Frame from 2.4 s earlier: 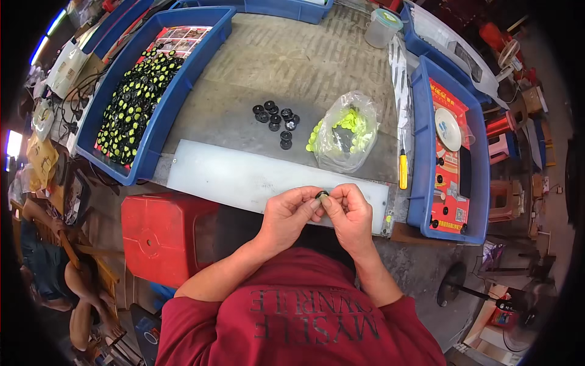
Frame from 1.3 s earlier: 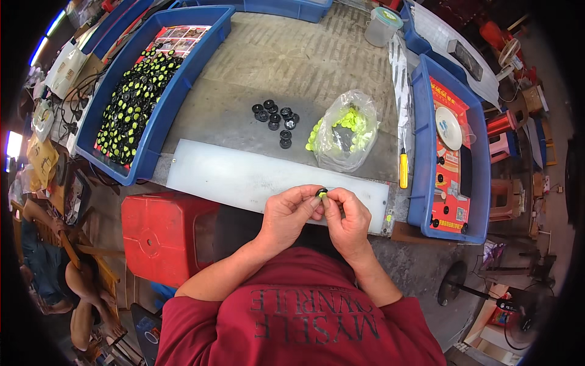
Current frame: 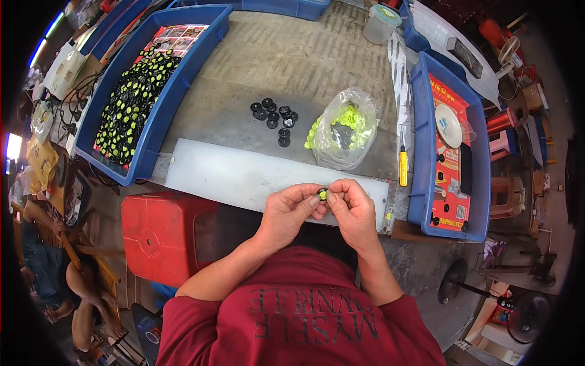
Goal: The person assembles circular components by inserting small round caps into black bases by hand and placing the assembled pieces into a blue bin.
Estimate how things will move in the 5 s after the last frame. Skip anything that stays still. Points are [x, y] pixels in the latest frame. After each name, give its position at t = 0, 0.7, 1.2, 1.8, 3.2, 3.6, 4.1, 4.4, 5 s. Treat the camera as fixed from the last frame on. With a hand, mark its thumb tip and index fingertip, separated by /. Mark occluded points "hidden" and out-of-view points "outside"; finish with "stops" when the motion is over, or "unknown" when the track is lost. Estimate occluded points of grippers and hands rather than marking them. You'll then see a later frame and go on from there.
black round base: [322, 193] [269, 167] [230, 148] hidden hidden hidden hidden hidden hidden
black round base: [284, 133] [284, 133] [284, 133] [284, 133] [288, 138] [285, 180] [290, 189] [298, 187] hidden
left hand: [316, 197]/[324, 188] [323, 207]/[325, 203] [319, 212]/[326, 213] [210, 139]/[214, 132] [287, 142]/[285, 132] [286, 182]/[290, 171] [291, 192]/[295, 182] [297, 189]/[300, 183] [306, 190]/[308, 184]
right hand: [331, 195]/[330, 190] [324, 197]/[329, 203] [309, 204]/[331, 212] [339, 190]/[343, 199] [333, 190]/[340, 198] [352, 127]/[350, 118] [341, 124]/[345, 122] [348, 127]/[354, 127] [357, 136]/[361, 135]

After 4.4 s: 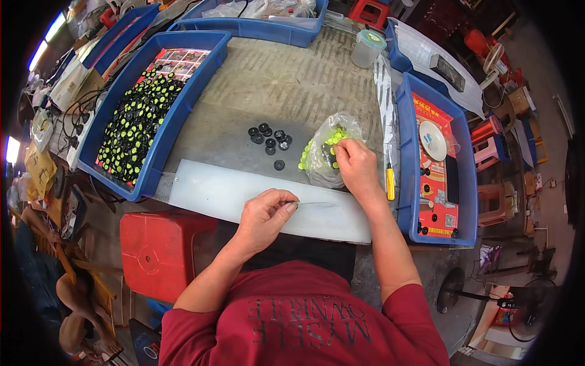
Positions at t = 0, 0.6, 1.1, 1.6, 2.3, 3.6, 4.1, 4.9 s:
black round base: [293, 204] hidden hidden hidden hidden [308, 205] stops
small lime green cap: hidden hidden hidden [322, 196] [316, 208] stops
left hand: [292, 206]/[295, 201] [301, 207]/[302, 202] [302, 207]/[303, 202] [309, 205]/[310, 198] [307, 214]/[312, 208] [306, 211]/[310, 196] [308, 209]/[312, 200] [306, 207]/[308, 199]
right hand: [337, 148]/[342, 148] [346, 156]/[349, 155] [347, 158]/[349, 157] [328, 188]/[324, 192] [323, 199]/[317, 206] [319, 208]/[317, 209] stops

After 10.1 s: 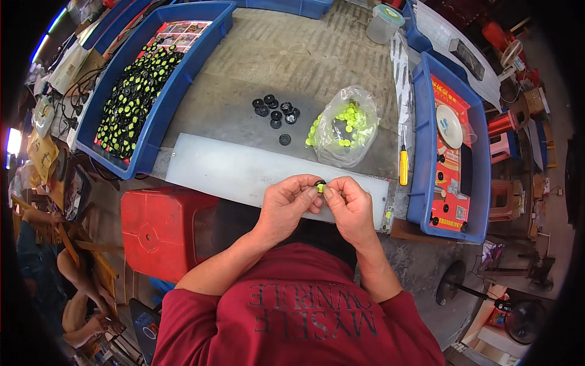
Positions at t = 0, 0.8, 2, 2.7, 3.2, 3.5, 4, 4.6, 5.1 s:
black round base: [285, 139] [285, 139] [285, 139] [285, 139] [285, 139] [285, 139] [286, 138] [290, 167] [294, 195]
left hand: [314, 189]/[321, 180] [318, 192]/[323, 182] [324, 202]/[326, 199] [319, 207]/[324, 208] [183, 112]/[184, 107] [130, 84]/[122, 72] [285, 142]/[284, 130] [296, 165]/[297, 159] [300, 198]/[299, 194]
right hand: [328, 189]/[328, 190] [327, 189]/[330, 192] [323, 193]/[330, 197] [308, 198]/[329, 206] [326, 194]/[332, 200] [320, 194]/[326, 200] [322, 193]/[329, 200] [322, 192]/[328, 199] [358, 135]/[359, 133]

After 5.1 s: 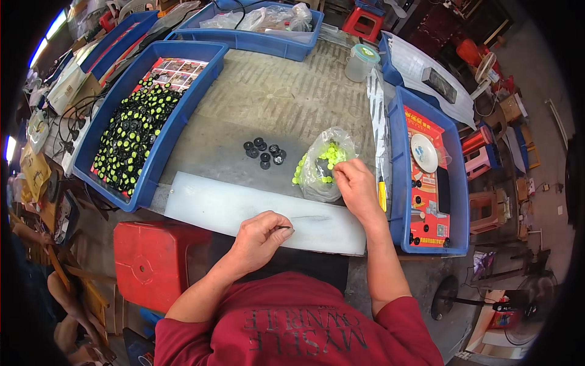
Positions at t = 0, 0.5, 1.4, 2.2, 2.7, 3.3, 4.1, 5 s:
left hand: [290, 231]/[288, 227] [293, 234]/[291, 231] [306, 229]/[303, 225] [307, 233]/[306, 232] stops
right hand: [339, 171]/[339, 169] [334, 178]/[336, 176] [316, 224]/[319, 221] [315, 229]/[315, 226] [313, 230]/[313, 227] [312, 230]/[310, 230] stops

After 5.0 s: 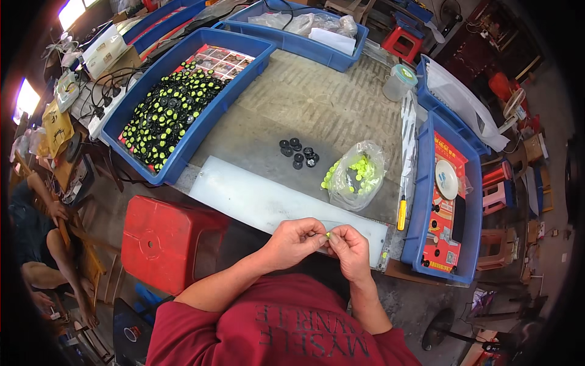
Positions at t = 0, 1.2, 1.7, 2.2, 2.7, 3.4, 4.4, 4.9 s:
left hand: [325, 237]/[325, 238] [322, 236]/[322, 233] [320, 226]/[327, 214] [319, 225]/[326, 217] [321, 231]/[328, 217] [321, 235]/[328, 222] stops

